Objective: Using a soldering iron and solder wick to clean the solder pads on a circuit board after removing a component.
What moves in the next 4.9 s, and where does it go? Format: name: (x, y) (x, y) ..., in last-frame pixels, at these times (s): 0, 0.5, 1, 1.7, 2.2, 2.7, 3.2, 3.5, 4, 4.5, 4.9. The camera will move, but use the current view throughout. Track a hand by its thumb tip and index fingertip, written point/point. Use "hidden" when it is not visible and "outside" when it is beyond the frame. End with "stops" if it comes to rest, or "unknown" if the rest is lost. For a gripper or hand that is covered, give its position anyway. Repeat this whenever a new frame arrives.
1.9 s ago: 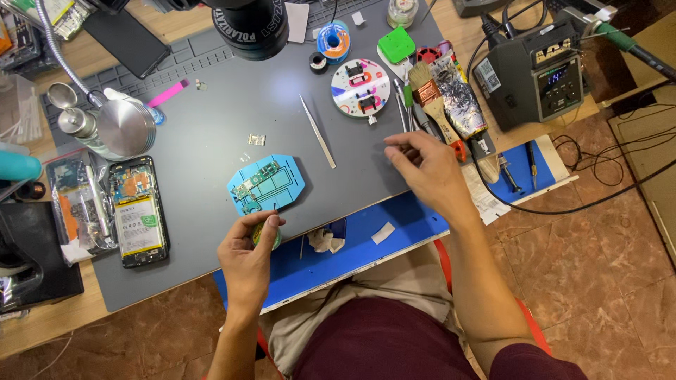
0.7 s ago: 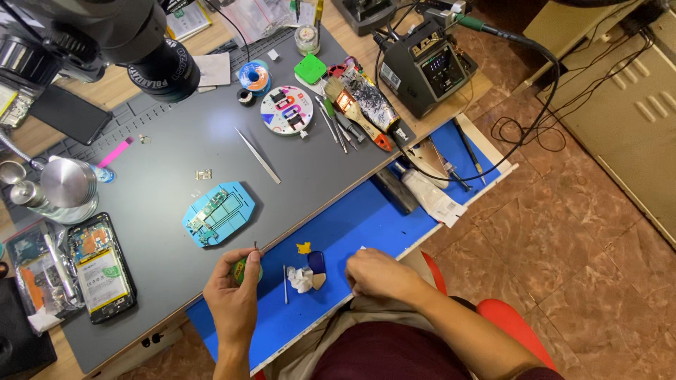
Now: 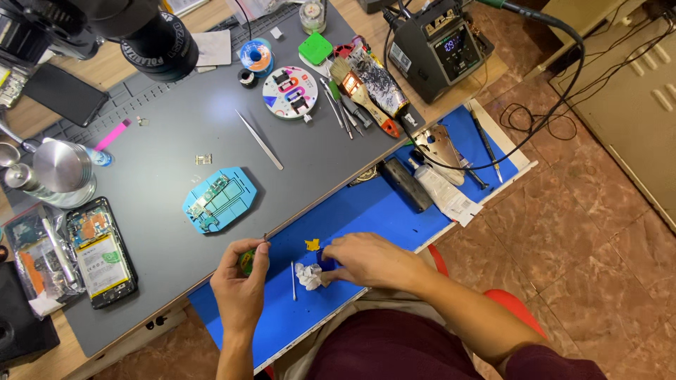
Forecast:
green solder wick spool: (251, 262) (291, 273) (287, 272) (261, 260) (246, 256) (237, 249) (238, 254) (248, 254) (262, 259) (270, 264) (271, 263)
left hand: (262, 247)/(262, 245) (309, 262)/(307, 257) (308, 259)/(308, 261) (258, 248)/(263, 237) (234, 246)/(237, 233) (222, 249)/(225, 229) (229, 249)/(231, 233) (239, 248)/(242, 234) (260, 247)/(261, 241) (270, 251)/(272, 246) (272, 251)/(274, 246)
right hand: (332, 281)/(332, 264) (309, 252)/(315, 255) (315, 253)/(317, 255) (314, 241)/(306, 229) (307, 247)/(299, 234) (305, 247)/(298, 236) (322, 225)/(316, 214) (337, 225)/(334, 220) (338, 247)/(336, 239) (341, 234)/(337, 223) (340, 234)/(336, 223)

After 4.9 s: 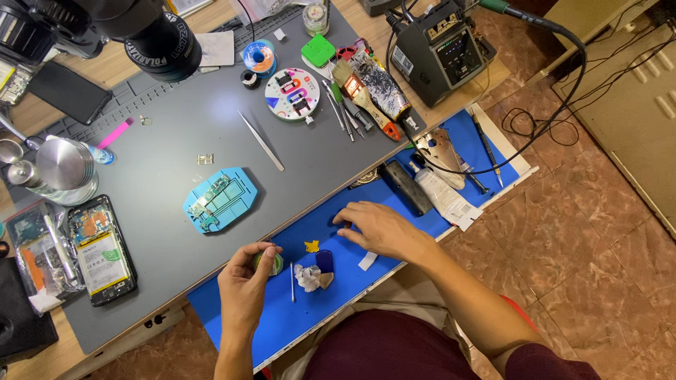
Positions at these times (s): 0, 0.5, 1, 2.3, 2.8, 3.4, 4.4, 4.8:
green solder wick spool: (270, 263) (270, 263) (264, 263) (219, 301) (218, 302) (218, 304) (221, 300) (204, 268)
left hand: (272, 251)/(274, 247) (274, 250)/(277, 246) (270, 250)/(273, 246) (234, 284)/(234, 279) (232, 284)/(234, 283) (232, 285)/(233, 283) (239, 282)/(243, 280) (220, 269)/(191, 256)
right hand: (340, 235)/(336, 224) (338, 230)/(334, 222) (330, 232)/(325, 226) (227, 278)/(224, 275) (229, 279)/(233, 276) (233, 277)/(237, 277) (245, 254)/(251, 253) (371, 106)/(369, 104)

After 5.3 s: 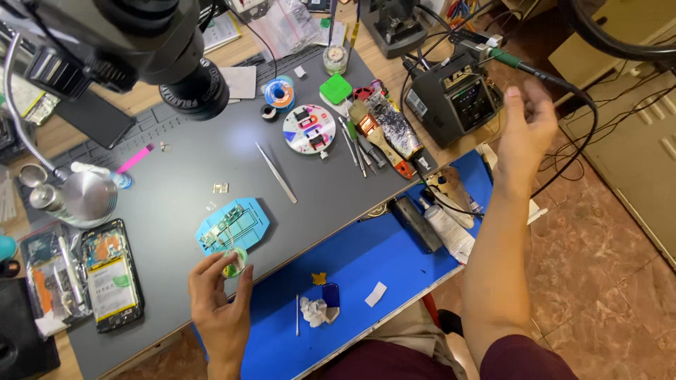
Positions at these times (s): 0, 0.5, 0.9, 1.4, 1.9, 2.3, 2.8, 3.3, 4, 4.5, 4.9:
green solder wick spool: (232, 263) (239, 240) (231, 245) (235, 243) stops
green and black soldering iron: (518, 64) (523, 62) (469, 144) (255, 226) (253, 232) (251, 232) (250, 234) (251, 230) stops
left hand: (247, 272)/(231, 254) (243, 252)/(237, 233) (227, 258)/(227, 245) (233, 254)/(229, 244) (237, 253)/(232, 242) stops
right hand: (515, 89)/(531, 81) (525, 57)/(518, 66) (490, 145)/(481, 144) (252, 224)/(245, 214) (250, 234)/(240, 225) (251, 233)/(241, 228) (249, 234)/(240, 229) (253, 233)/(242, 224) stops

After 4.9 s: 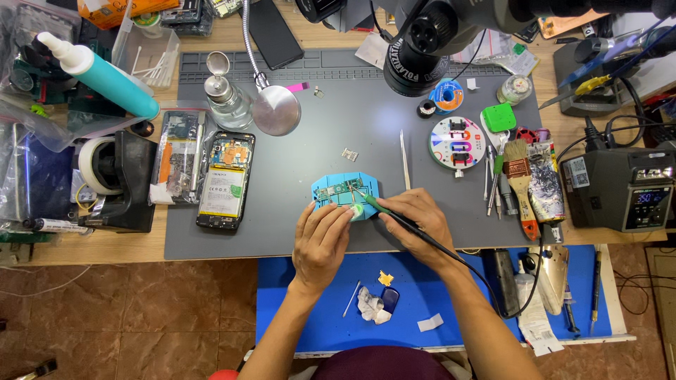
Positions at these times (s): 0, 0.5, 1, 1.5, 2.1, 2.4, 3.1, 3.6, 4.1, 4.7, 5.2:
green and black soldering iron: (388, 212) (386, 214) (387, 215) (385, 217) (383, 216) (384, 216) (384, 215) (384, 217) (402, 215) (390, 215) (389, 216)

